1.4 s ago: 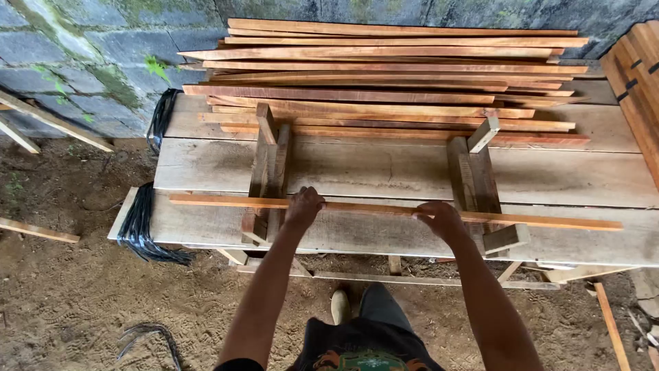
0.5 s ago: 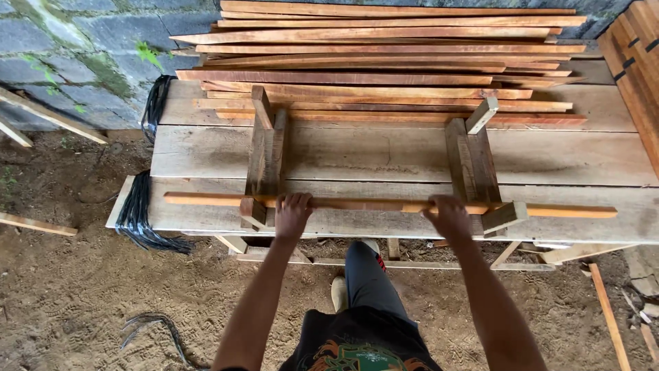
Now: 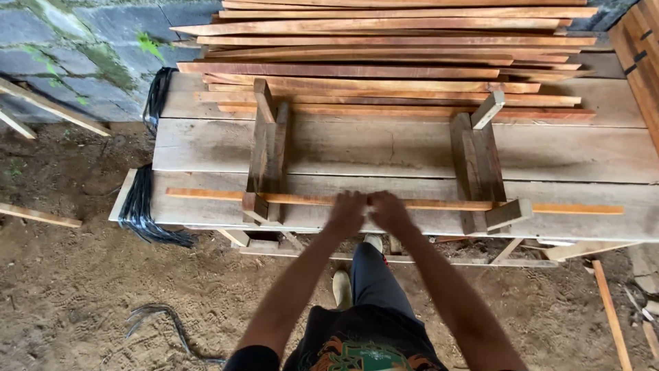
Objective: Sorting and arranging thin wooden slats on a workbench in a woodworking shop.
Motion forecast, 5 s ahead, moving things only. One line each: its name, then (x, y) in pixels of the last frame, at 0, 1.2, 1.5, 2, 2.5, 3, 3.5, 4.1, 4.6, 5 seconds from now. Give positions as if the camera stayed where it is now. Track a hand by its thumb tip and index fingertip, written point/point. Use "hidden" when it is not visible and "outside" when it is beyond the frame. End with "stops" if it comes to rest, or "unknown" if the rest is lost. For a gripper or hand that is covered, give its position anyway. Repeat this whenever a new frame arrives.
reddish-orange wooden slat: (402, 111) (402, 111) (402, 111) (402, 111) (412, 104) (397, 38) (387, 89) (383, 138) (383, 131) (382, 127)
left hand: (363, 218)/(362, 200) (299, 167)/(292, 168) (302, 143)/(298, 142) (311, 138)/(308, 113) (309, 115)/(310, 107) (293, 49)/(302, 31) (301, 109)/(286, 91) (307, 149)/(299, 137) (314, 131)/(302, 130) (313, 127)/(306, 122)
right hand: (368, 214)/(367, 205) (431, 169)/(438, 173) (426, 145)/(429, 145) (424, 133)/(426, 116) (435, 105)/(442, 104) (465, 50)/(471, 43) (439, 95)/(448, 92) (420, 149)/(421, 138) (416, 133)/(417, 132) (418, 128)/(426, 131)

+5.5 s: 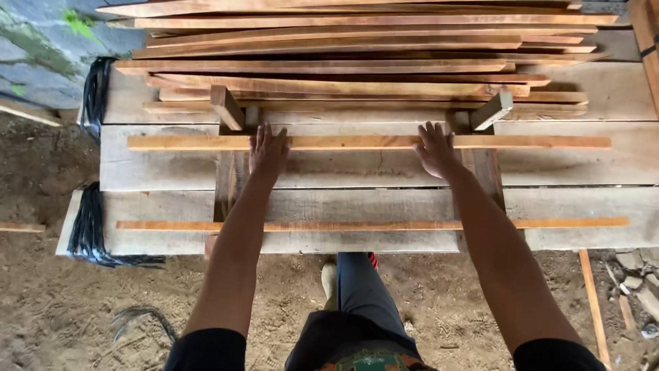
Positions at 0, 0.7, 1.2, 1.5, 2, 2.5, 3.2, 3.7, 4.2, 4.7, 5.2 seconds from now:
reddish-orange wooden slat: (369, 142) (368, 147) (370, 158) (373, 162) (368, 167) (369, 174) (369, 183) (367, 187) (365, 188) (371, 203) (368, 216)
left hand: (287, 146)/(285, 130) (285, 151)/(281, 141) (288, 165)/(283, 159) (287, 163)/(289, 150) (294, 181)/(285, 160) (290, 182)/(284, 170) (282, 198)/(281, 182) (282, 197)/(279, 181) (285, 188)/(282, 185) (286, 189)/(282, 193) (286, 189)/(284, 200)
right hand: (412, 143)/(418, 127) (418, 149)/(424, 135) (416, 163)/(420, 158) (412, 166)/(430, 156) (413, 166)/(418, 160) (410, 178)/(420, 173) (410, 185)/(415, 180) (409, 188)/(421, 178) (409, 185)/(422, 183) (414, 184)/(424, 190) (414, 187)/(424, 202)

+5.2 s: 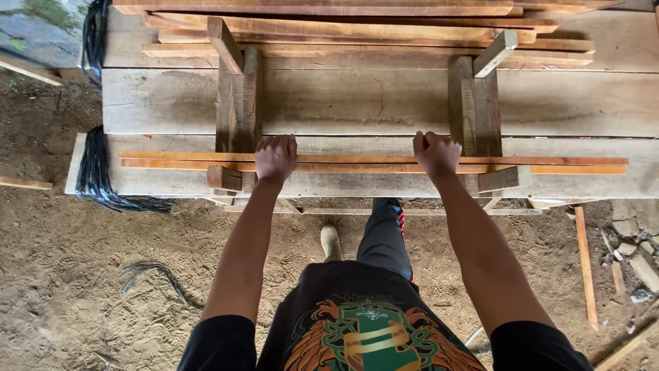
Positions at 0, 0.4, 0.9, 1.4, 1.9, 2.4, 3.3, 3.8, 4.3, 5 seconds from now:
pale tan wooden slat: (369, 52) (369, 52) (369, 52) (369, 52) (372, 38) (383, 26) (377, 57) (366, 69) (373, 79) (362, 93)
left hand: (292, 136)/(289, 148) (286, 148)/(279, 157) (293, 153)/(289, 150) (291, 112)/(291, 108) (294, 72)/(296, 48) (291, 46)/(291, 39) (293, 84)/(270, 78) (308, 91)/(291, 70) (298, 88)/(295, 79) (293, 109)/(293, 90)
right hand: (418, 135)/(428, 150) (416, 139)/(426, 156) (418, 153)/(420, 157) (423, 101)/(426, 98) (419, 75)/(425, 47) (426, 51)/(432, 37) (421, 77)/(452, 62) (408, 97)/(423, 74) (419, 90)/(423, 79) (424, 106)/(426, 91)

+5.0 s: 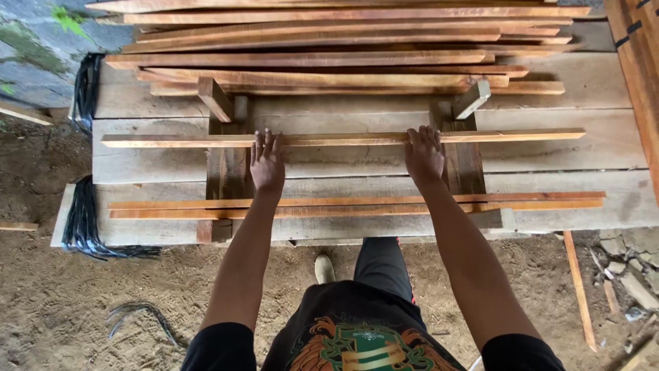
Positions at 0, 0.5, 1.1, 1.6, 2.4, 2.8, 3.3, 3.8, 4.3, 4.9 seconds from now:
pale tan wooden slat: (345, 139) (349, 144) (354, 151) (347, 165) (347, 178) (352, 189) stops
left hand: (282, 150)/(281, 134) (282, 153)/(282, 146) (279, 160)/(274, 146) (282, 160)/(280, 157) (286, 165)/(283, 169) (287, 177)/(280, 186) (284, 179)/(279, 179) (290, 171)/(278, 180) (276, 170)/(274, 183) (281, 177)/(274, 185)
right hand: (408, 143)/(408, 130) (407, 149)/(409, 138) (406, 158)/(415, 141) (396, 158)/(409, 157) (384, 180)/(400, 173) (389, 176)/(405, 183) (390, 176)/(400, 177) (388, 169)/(402, 182) (393, 167)/(406, 182) (391, 175)/(408, 192)

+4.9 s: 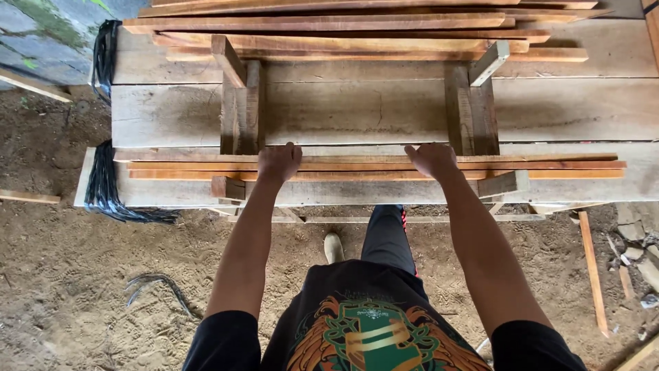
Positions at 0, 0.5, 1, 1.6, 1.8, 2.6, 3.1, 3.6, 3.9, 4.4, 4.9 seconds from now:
long slightly bowed wooden slat: outside outside outside outside outside (367, 5) (369, 10) (378, 7) (370, 52) (374, 106) (371, 104)
left hand: (297, 150)/(288, 159) (294, 144)/(286, 149) (278, 74)/(273, 69) (285, 49)/(277, 44) (283, 13)/(273, 14) outside (303, 3)/outside outside (283, 53)/(273, 40) (298, 107)/(286, 93) (304, 108)/(290, 87)
right hand: (406, 150)/(422, 168) (404, 133)/(413, 149) (413, 73)/(419, 53) (419, 41)/(425, 38) (416, 2)/(425, 2) outside outside outside (453, 45)/(459, 29) (424, 98)/(430, 91) (408, 97)/(419, 85)

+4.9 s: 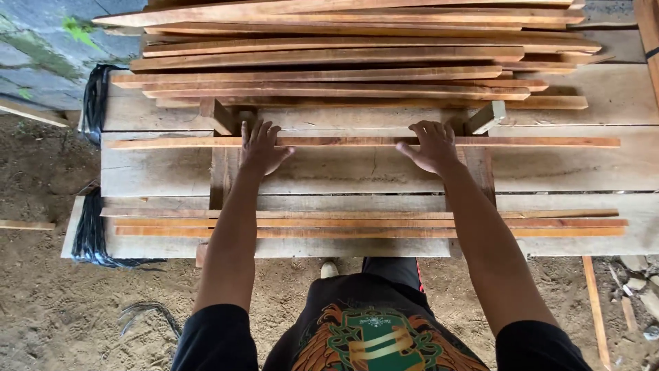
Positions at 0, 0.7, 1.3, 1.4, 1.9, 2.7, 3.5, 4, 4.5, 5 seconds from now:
long slightly bowed wooden slat: (364, 141) (364, 159) (366, 174) (364, 177) (362, 184) (359, 198) (365, 199) (358, 197) stops
left hand: (293, 151)/(280, 129) (277, 163)/(272, 146) (271, 173)/(271, 165) (272, 176)/(271, 168) (280, 185)/(271, 174) (291, 184)/(272, 201) (276, 180)/(268, 190) (278, 160)/(273, 168) (271, 76)/(269, 75) (278, 43)/(270, 38)
right hand: (400, 144)/(411, 130) (406, 165)/(414, 140) (404, 172)/(413, 161) (404, 176)/(413, 165) (402, 187)/(410, 174) (383, 187)/(403, 198) (416, 178)/(421, 192) (413, 153)/(422, 159) (412, 80)/(418, 76) (401, 51)/(418, 34)

